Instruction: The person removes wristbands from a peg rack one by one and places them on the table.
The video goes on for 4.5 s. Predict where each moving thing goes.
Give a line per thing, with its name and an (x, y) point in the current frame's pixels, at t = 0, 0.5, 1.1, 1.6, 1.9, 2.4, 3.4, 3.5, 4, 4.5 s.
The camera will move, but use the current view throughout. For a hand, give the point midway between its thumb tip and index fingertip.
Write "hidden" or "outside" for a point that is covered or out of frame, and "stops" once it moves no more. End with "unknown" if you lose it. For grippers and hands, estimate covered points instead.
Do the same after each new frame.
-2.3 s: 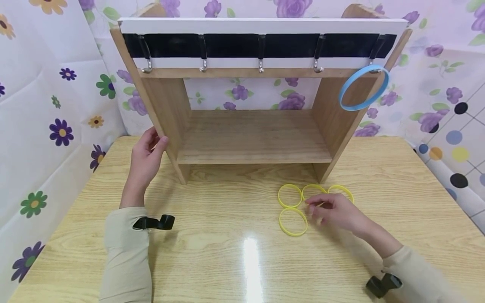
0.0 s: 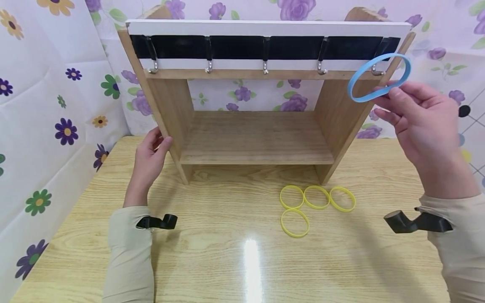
blue wristband: (380, 77) (372, 89) (342, 128) (329, 157) (327, 172) (326, 193) (320, 219) (320, 219) (322, 222) hidden
right hand: (381, 89) (377, 99) (349, 130) (337, 157) (334, 172) (332, 193) (325, 216) (325, 216) (326, 221) unknown

